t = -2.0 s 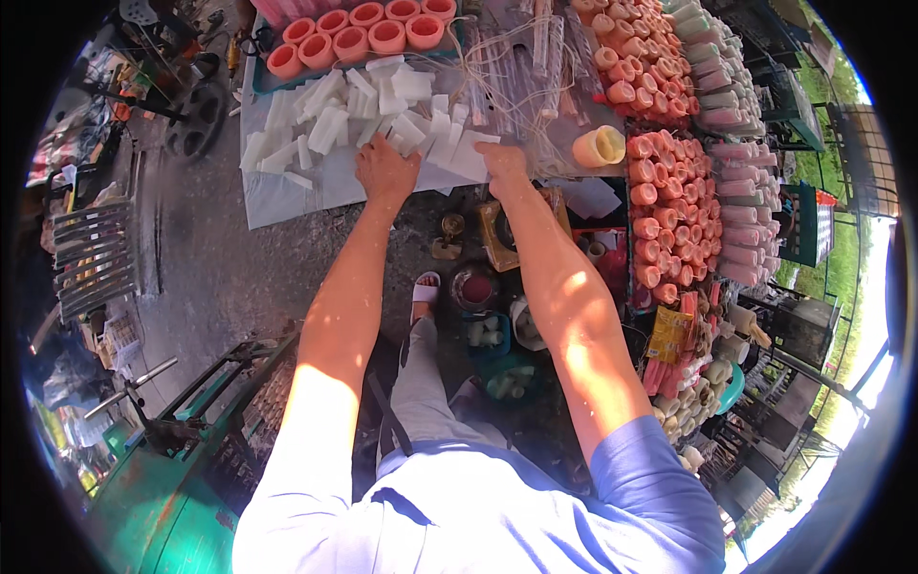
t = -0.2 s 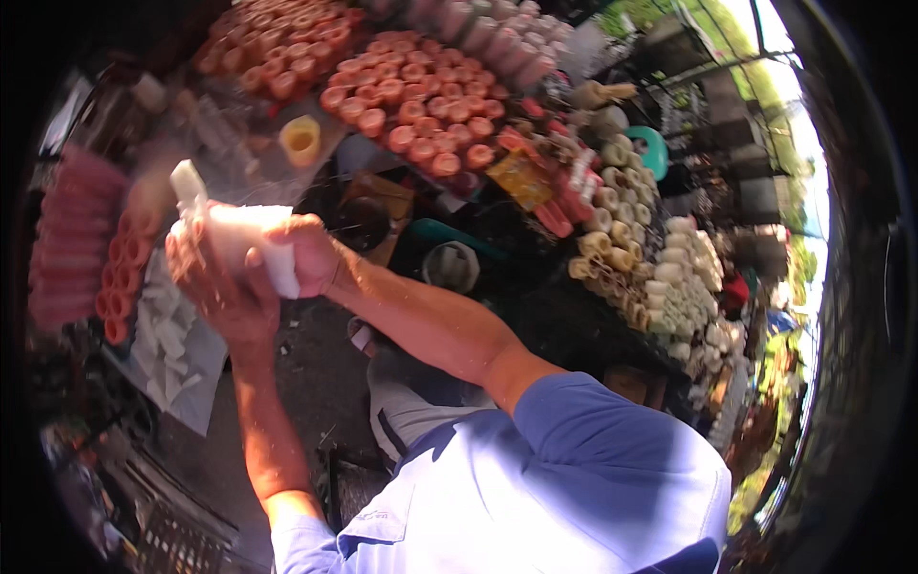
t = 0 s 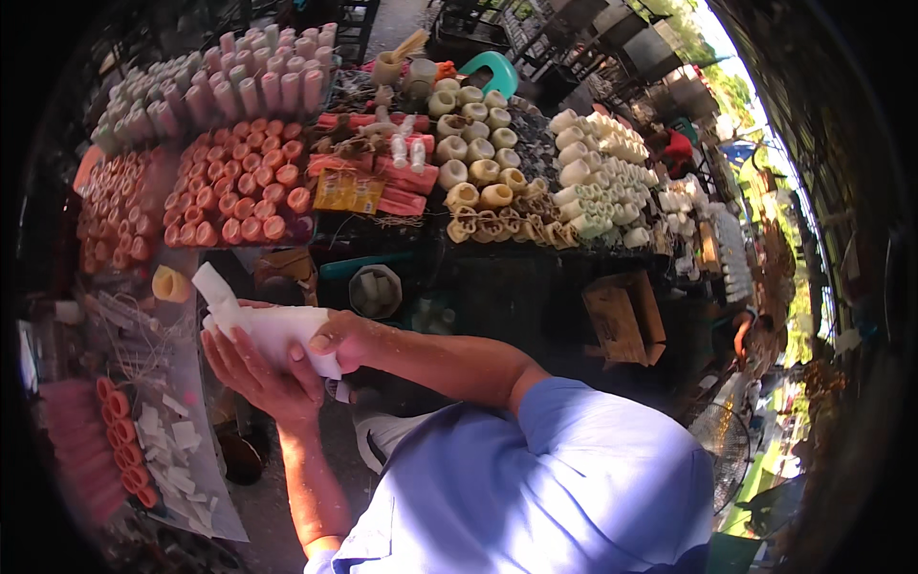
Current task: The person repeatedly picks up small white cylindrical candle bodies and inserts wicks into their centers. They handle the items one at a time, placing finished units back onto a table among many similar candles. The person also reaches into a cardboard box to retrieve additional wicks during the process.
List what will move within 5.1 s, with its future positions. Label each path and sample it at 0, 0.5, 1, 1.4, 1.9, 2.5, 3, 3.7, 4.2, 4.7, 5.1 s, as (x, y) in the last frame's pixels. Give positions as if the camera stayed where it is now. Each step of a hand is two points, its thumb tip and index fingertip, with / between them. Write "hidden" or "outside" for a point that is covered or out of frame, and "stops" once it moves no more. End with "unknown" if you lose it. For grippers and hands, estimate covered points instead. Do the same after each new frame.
stack of white wax slabs: (280, 336) (632, 277) (664, 282) (676, 263) (667, 223) (669, 235) (660, 226) stops
narrow white wax strip: hidden hidden hidden hidden hidden hidden (662, 243) (658, 243) (637, 238) stops
left hand: (293, 339)/(233, 315) (621, 281)/(625, 248) (658, 284)/(668, 261) (672, 262)/(678, 245) (662, 225)/(662, 214) (664, 232)/(658, 225) (660, 235)/(653, 226) (658, 214)/(656, 207) (621, 244)/(615, 236) (625, 237)/(621, 232) (627, 234)/(625, 231)
right hand: (311, 344)/(243, 308) (645, 285)/(606, 252) (677, 287)/(655, 267) (689, 266)/(677, 246) (675, 217)/(665, 214) (669, 237)/(664, 238) (664, 240)/(660, 241) (658, 247)/(654, 246) (641, 246)/(644, 243) stops

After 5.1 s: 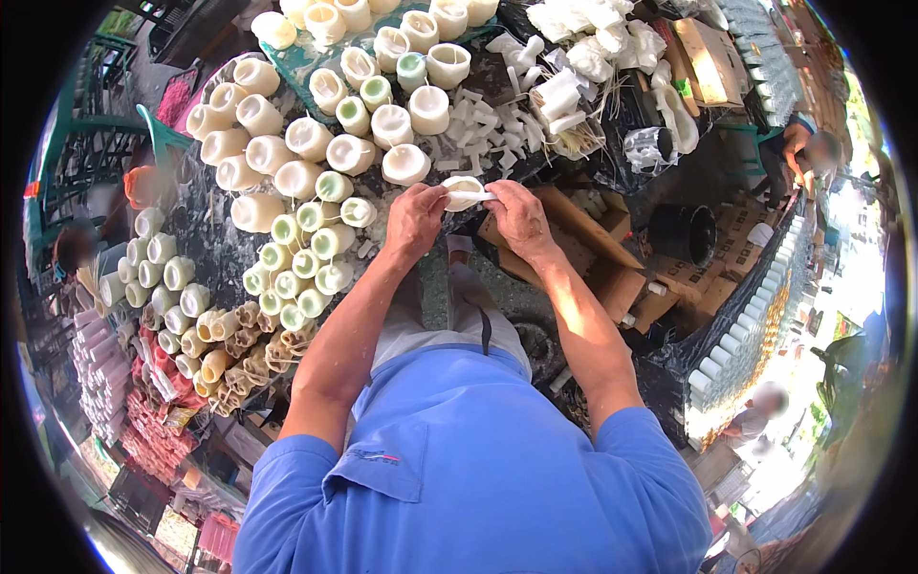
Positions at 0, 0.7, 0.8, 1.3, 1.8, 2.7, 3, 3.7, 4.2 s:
narrow white wax strip: (468, 195) (471, 195) (479, 198) (465, 263) (401, 271) (411, 258) stops
grey metal scraper plate: hidden hidden hidden hidden hidden (529, 52) (478, 170) (421, 253) (417, 262)
left hand: (445, 200)/(444, 190) (459, 209)/(453, 187) (472, 215)/(470, 193) (460, 270)/(454, 269) (391, 265)/(402, 264) (408, 261)/(415, 262) stops
right hand: (489, 203)/(488, 187) (491, 197)/(487, 185) (496, 201)/(492, 189) (471, 265)/(465, 255) (483, 85)/(509, 65) (533, 48)/(550, 38) (480, 190)/(478, 173) (436, 254)/(441, 251) (429, 265)/(435, 261)

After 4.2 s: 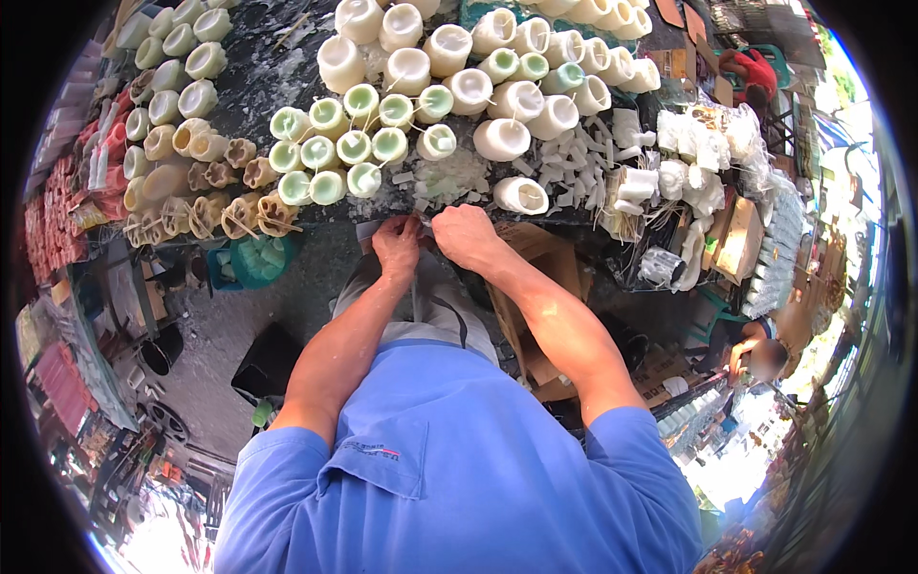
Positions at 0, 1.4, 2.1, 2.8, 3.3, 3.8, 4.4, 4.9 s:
narrow white wax strip: (420, 215) (516, 249) (553, 203) (515, 190) (521, 185) (527, 193) (518, 196) (519, 198)
grey metal scraper plate: (429, 224) (610, 150) stops
left hand: (415, 214)/(414, 219) (520, 257)/(517, 249) (504, 206)/(508, 175) (500, 203)/(503, 176) (500, 199)/(520, 186) (514, 198)/(526, 190) (509, 200)/(520, 194) (515, 202)/(512, 200)
right hand: (443, 234)/(448, 235) (518, 266)/(516, 256) (563, 212)/(568, 212) (527, 203)/(528, 195) (527, 191)/(526, 189) (528, 197)/(528, 195) (511, 207)/(512, 199) (521, 204)/(517, 200)

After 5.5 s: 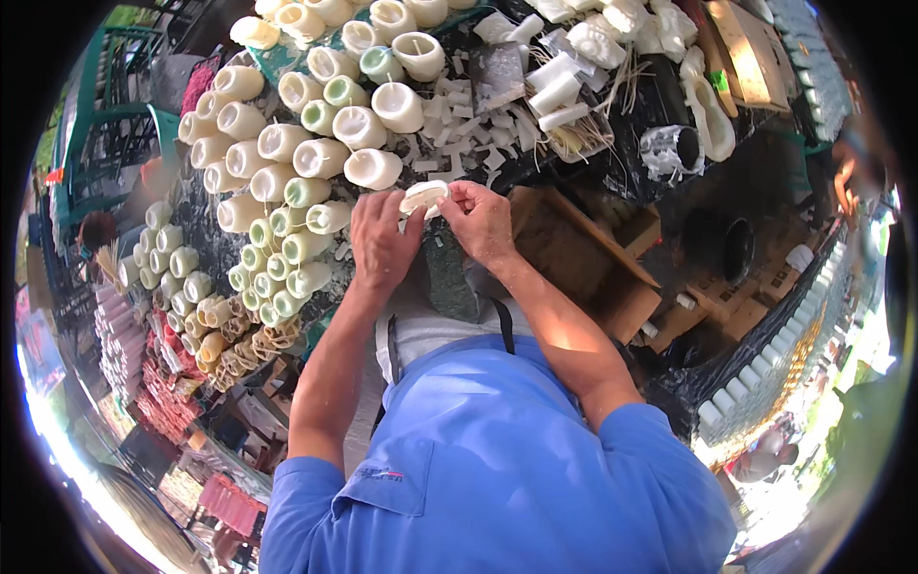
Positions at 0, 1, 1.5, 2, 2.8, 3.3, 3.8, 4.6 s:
oval white hollow candle: (423, 199) (436, 195) stops
left hand: (420, 210)/(402, 193) (456, 207)/(423, 178) (447, 210)/(424, 176) (443, 213)/(425, 176) (441, 217)/(415, 177) (415, 197)/(413, 186) (425, 219)/(406, 186) (422, 190)/(420, 180)
right hand: (443, 200)/(447, 190) (439, 184)/(429, 189) (451, 210)/(430, 196) (459, 210)/(433, 200) (446, 207)/(442, 188) (438, 181)/(434, 168) (452, 210)/(449, 195) (469, 149)/(463, 141)

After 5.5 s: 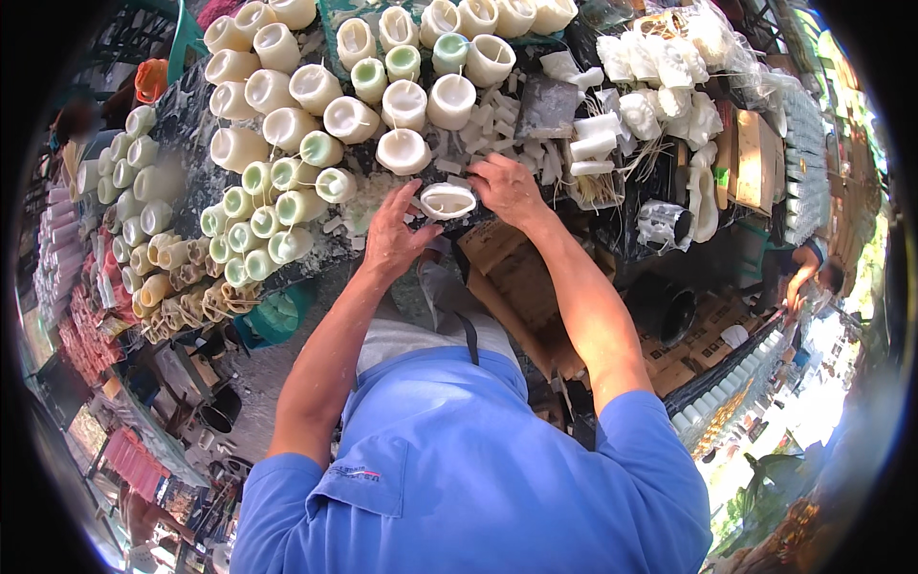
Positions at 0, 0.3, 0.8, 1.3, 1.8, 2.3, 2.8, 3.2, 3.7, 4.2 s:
left hand: (433, 228)/(421, 183) (441, 221)/(438, 183) (438, 221)/(435, 190) (431, 216)/(421, 180) (429, 192)/(424, 191) (431, 201)/(425, 192) (432, 204)/(426, 194) (424, 223)/(416, 190) (407, 203)/(407, 182) (411, 213)/(402, 180)
right hand: (476, 180)/(472, 171) (472, 217)/(463, 187) (457, 219)/(463, 188) (463, 214)/(475, 191) (460, 196)/(465, 186) (443, 198)/(458, 179) (437, 197)/(447, 181) (505, 206)/(504, 190) (472, 222)/(481, 201) (465, 235)/(472, 213)

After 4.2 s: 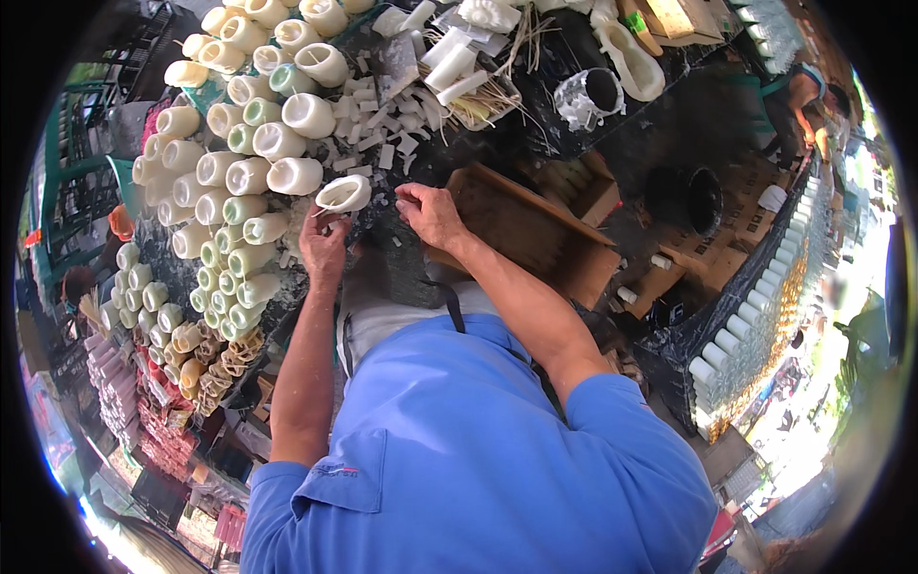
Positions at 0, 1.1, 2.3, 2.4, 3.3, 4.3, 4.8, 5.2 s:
left hand: (345, 218)/(326, 195) (384, 209)/(335, 178) (360, 209)/(363, 223) (362, 205)/(366, 221) (362, 209)/(367, 223) (376, 213)/(341, 180) (377, 214)/(343, 180) (365, 214)/(340, 185)
right hand: (400, 213)/(397, 190) (402, 188)/(398, 177) (396, 174)/(397, 171) (378, 170)/(379, 165) (368, 140)/(367, 135) (357, 195)/(354, 188) stops

